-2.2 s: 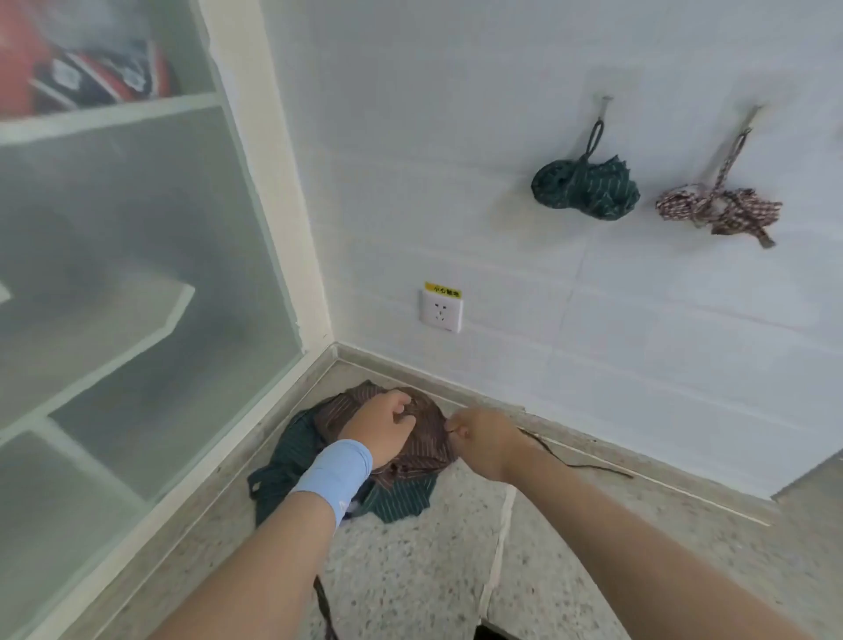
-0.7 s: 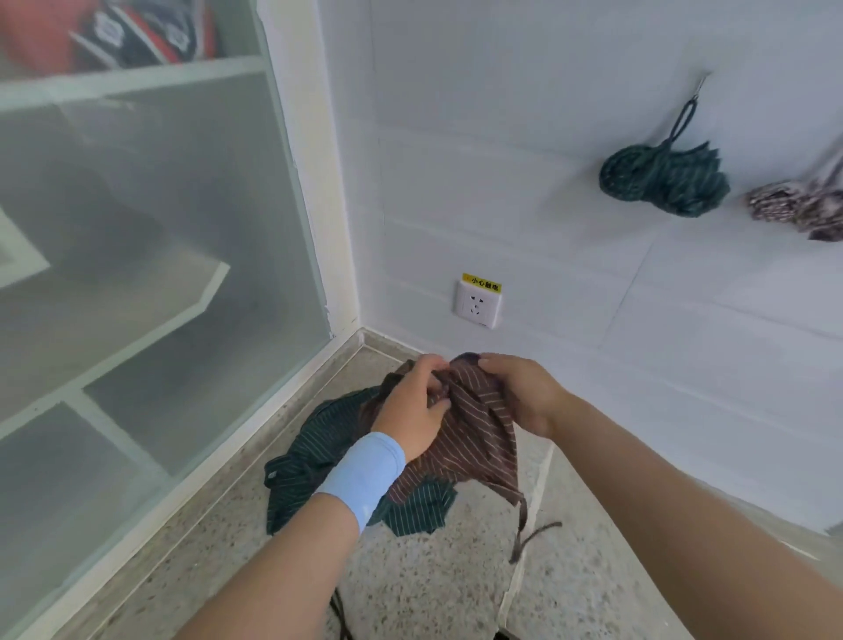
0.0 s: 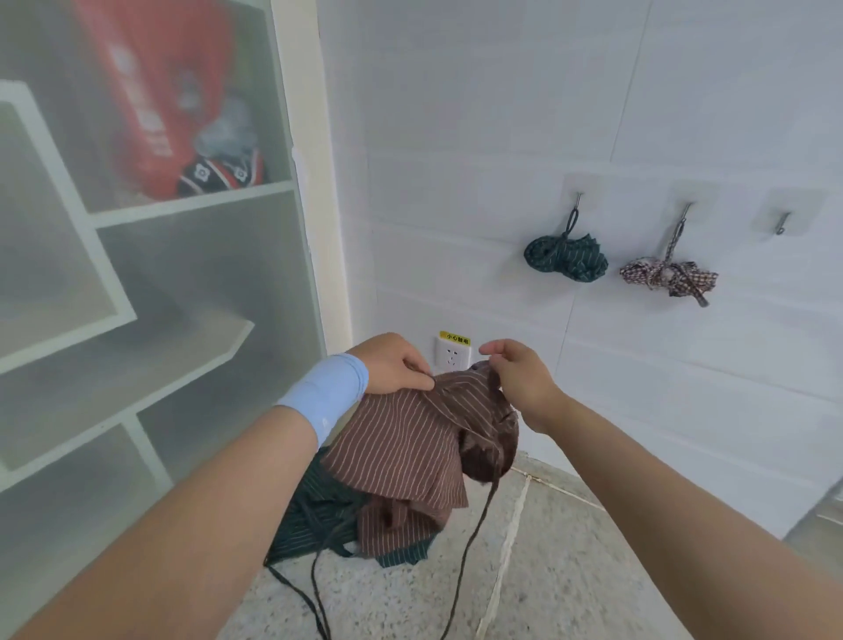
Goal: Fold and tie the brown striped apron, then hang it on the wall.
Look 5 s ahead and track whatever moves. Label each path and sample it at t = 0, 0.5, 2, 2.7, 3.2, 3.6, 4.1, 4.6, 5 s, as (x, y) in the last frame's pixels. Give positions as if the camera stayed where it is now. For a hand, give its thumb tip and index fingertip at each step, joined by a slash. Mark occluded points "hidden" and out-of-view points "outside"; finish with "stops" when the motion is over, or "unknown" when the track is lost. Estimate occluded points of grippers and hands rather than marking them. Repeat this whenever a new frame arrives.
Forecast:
brown striped apron: (415, 449) (416, 443) (415, 469) (438, 461) (439, 472) (411, 486) (416, 515) (419, 546) (420, 553)
left hand: (436, 382)/(436, 381) (343, 297)/(336, 323) (455, 321)/(454, 344) (340, 300)/(366, 293) (335, 328)/(325, 332) (345, 380)/(362, 373) (365, 428)/(372, 425) (393, 474)/(385, 484) (358, 513)/(376, 519)
right hand: (495, 357)/(479, 355) (492, 371)/(502, 393) (491, 384)/(508, 435) (494, 282)/(499, 300) (490, 321)/(490, 332) (461, 367)/(462, 371) (443, 426)/(437, 415) (436, 473)/(443, 464) (458, 503)/(445, 507)

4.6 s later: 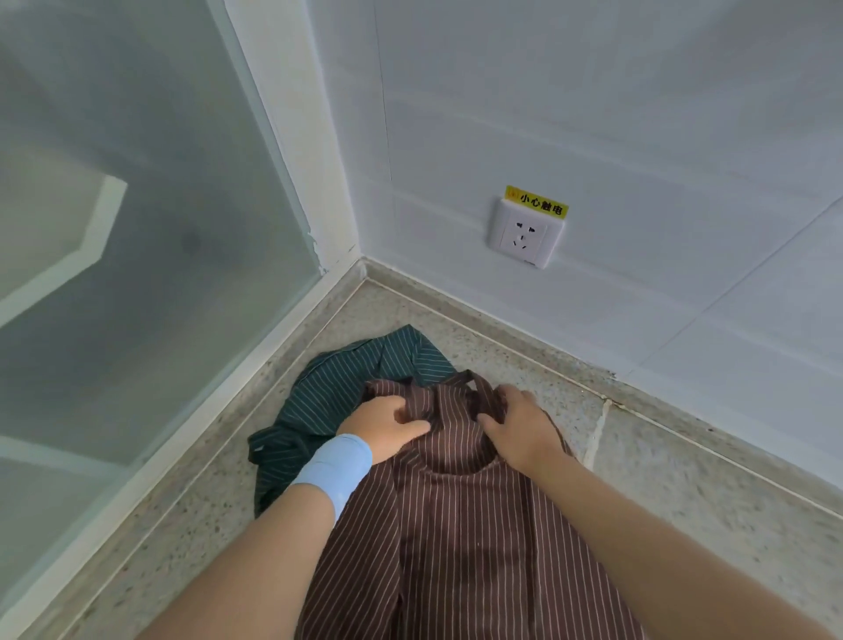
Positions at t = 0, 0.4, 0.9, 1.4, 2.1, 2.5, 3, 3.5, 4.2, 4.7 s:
brown striped apron: (461, 528) (464, 545) (463, 558) (459, 558) (466, 535) (462, 512) (456, 517) (466, 510) (465, 478) (475, 491)
left hand: (421, 420)/(409, 429) (373, 479)/(398, 477) (382, 501)/(419, 506) (408, 418)/(420, 399) (386, 377)/(399, 384) (367, 348)/(366, 355) (417, 443)/(422, 437) outside/(421, 590) (470, 639)/(472, 580) (407, 544)/(407, 566)
right hand: (484, 414)/(492, 394) (517, 461)/(499, 471) (471, 453)/(477, 421) (461, 460)/(458, 431) (500, 424)/(491, 413) (526, 360)/(516, 363) (479, 471)/(467, 467) (524, 614)/(516, 597) (524, 567)/(507, 525) (535, 542)/(526, 542)

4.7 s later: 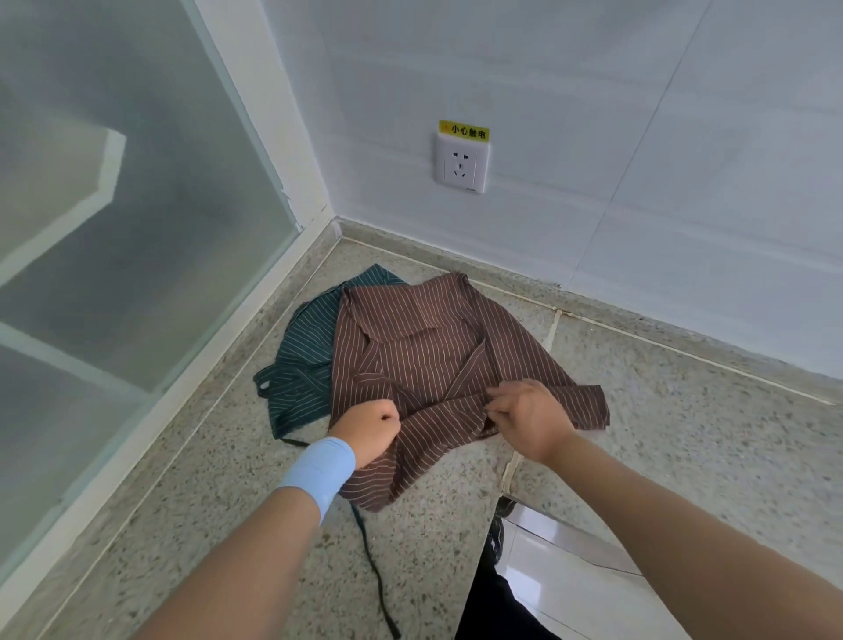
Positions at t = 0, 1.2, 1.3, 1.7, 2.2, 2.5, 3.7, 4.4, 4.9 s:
brown striped apron: (441, 376) (433, 428) (433, 424) (434, 417) (435, 409) (434, 410) (415, 424) (452, 398) (448, 390)
left hand: (388, 420)/(389, 433) (356, 348)/(348, 340) (366, 353)/(362, 361) (392, 362)/(378, 343) (368, 342)/(350, 344) (320, 359)/(330, 365) (331, 345)/(339, 343) (363, 310)/(360, 296) (330, 322)/(335, 299)
right hand: (494, 412)/(489, 416) (378, 340)/(368, 313) (368, 329)/(371, 322) (395, 341)/(379, 322) (374, 358)/(377, 334) (397, 359)/(381, 333) (353, 338)/(358, 356) (413, 304)/(412, 286) (417, 316)/(414, 301)

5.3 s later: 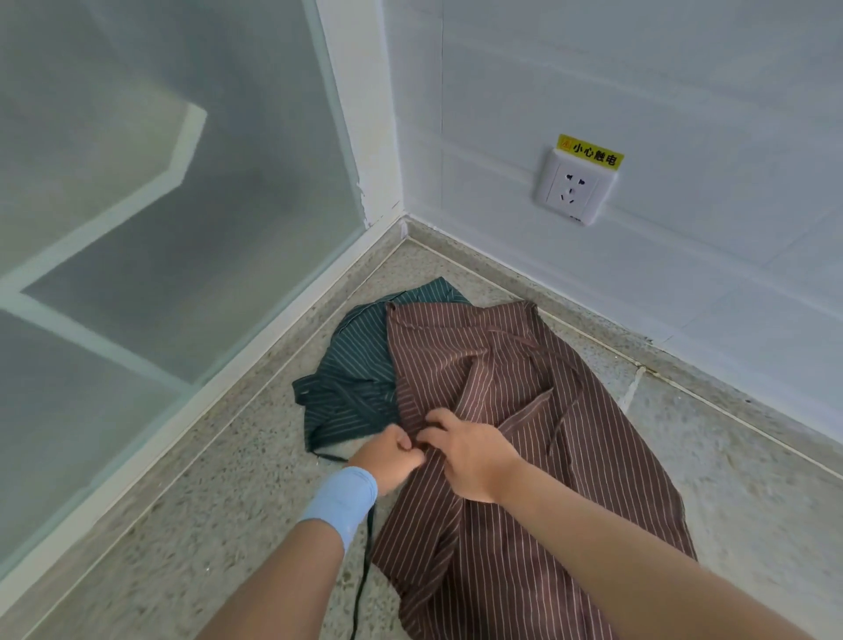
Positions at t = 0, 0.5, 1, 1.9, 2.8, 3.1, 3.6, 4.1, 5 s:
brown striped apron: (527, 468) (539, 525) (533, 516) (528, 531) (496, 452) (497, 434) (492, 417) (473, 419) (516, 498)
left hand: (423, 456)/(414, 451) (470, 552)/(463, 533) outside/(476, 588) (441, 554)/(449, 535) (435, 363)/(421, 345) (489, 334)/(482, 336) (447, 280)/(453, 270) (432, 315)/(435, 311) (526, 552)/(531, 488)
right hand: (450, 457)/(420, 430) (447, 517)/(441, 530) (545, 614)/(537, 541) (494, 592)/(474, 551) (514, 352)/(506, 351) (492, 314)/(496, 325) (469, 316)/(475, 315) (463, 323)/(469, 306) (616, 569)/(624, 516)

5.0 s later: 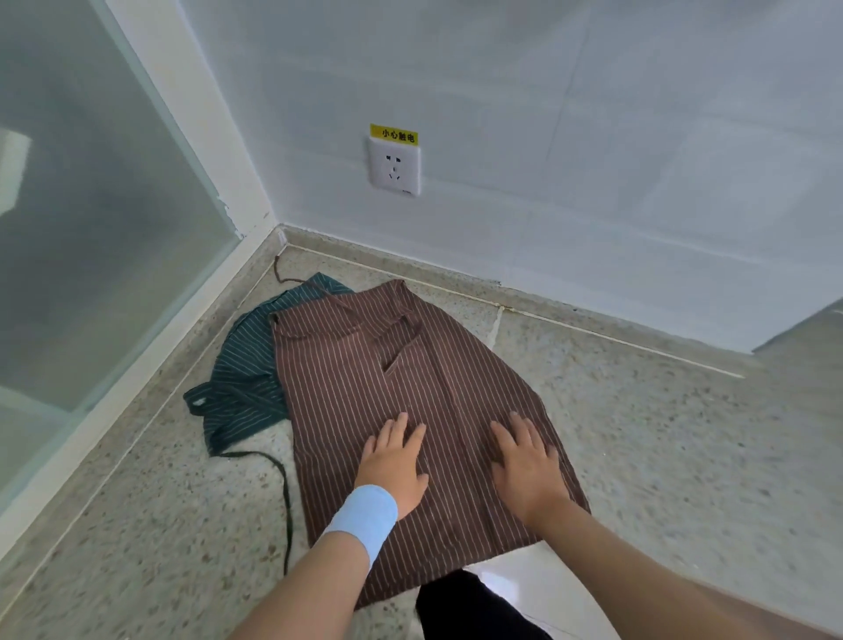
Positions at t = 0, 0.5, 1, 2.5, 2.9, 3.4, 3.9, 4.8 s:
brown striped apron: (408, 429) (412, 424) (369, 457) (346, 453) (341, 449) (353, 434) (356, 450) (356, 452)
left hand: (424, 469)/(420, 418) (485, 484)/(478, 453) (355, 467)/(351, 451) (275, 358)/(282, 359) (225, 387)/(225, 396) (316, 399)/(316, 347) (332, 459)/(336, 445) (376, 559)/(376, 517)
right hand: (496, 459)/(497, 418) (540, 484)/(537, 462) (375, 489)/(393, 519) (373, 408)/(385, 414) (290, 406)/(277, 403) (360, 368)/(352, 333) (364, 431)/(344, 398) (455, 553)/(415, 520)

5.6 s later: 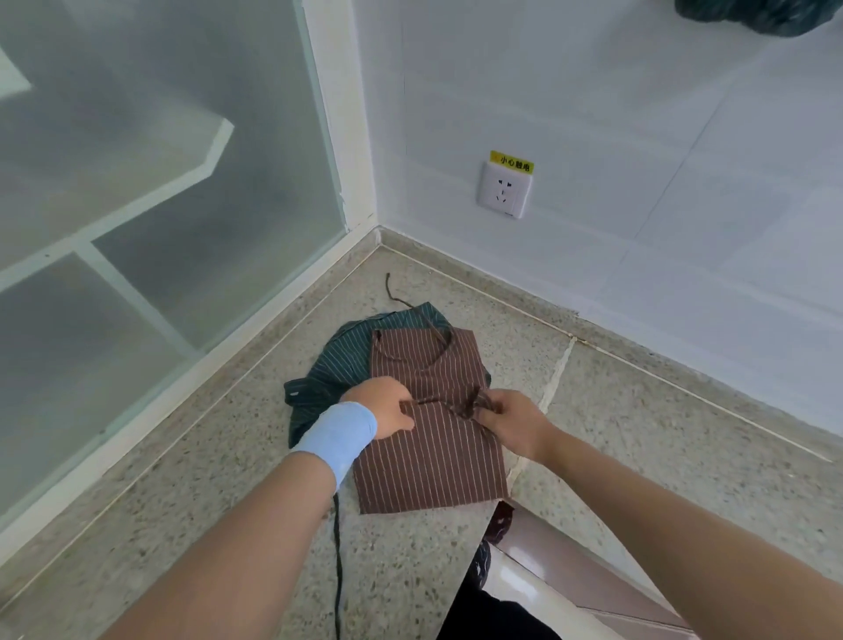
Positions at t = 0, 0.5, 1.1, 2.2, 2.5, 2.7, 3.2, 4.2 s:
brown striped apron: (428, 429) (440, 385) (434, 385) (441, 410) (444, 406) (445, 396) (439, 400) (434, 391)
left hand: (414, 421)/(406, 418) (418, 333)/(423, 321) (421, 379)/(407, 347) (407, 418)/(403, 423) (403, 381)/(410, 361) (441, 398)/(438, 383) (415, 394)/(418, 370) (405, 397)/(400, 393)
right hand: (470, 410)/(475, 425) (468, 329)/(464, 332) (451, 362)/(457, 333) (486, 397)/(478, 399) (466, 364)/(456, 361) (464, 355)/(456, 355) (459, 388)/(456, 362) (461, 390)/(467, 379)

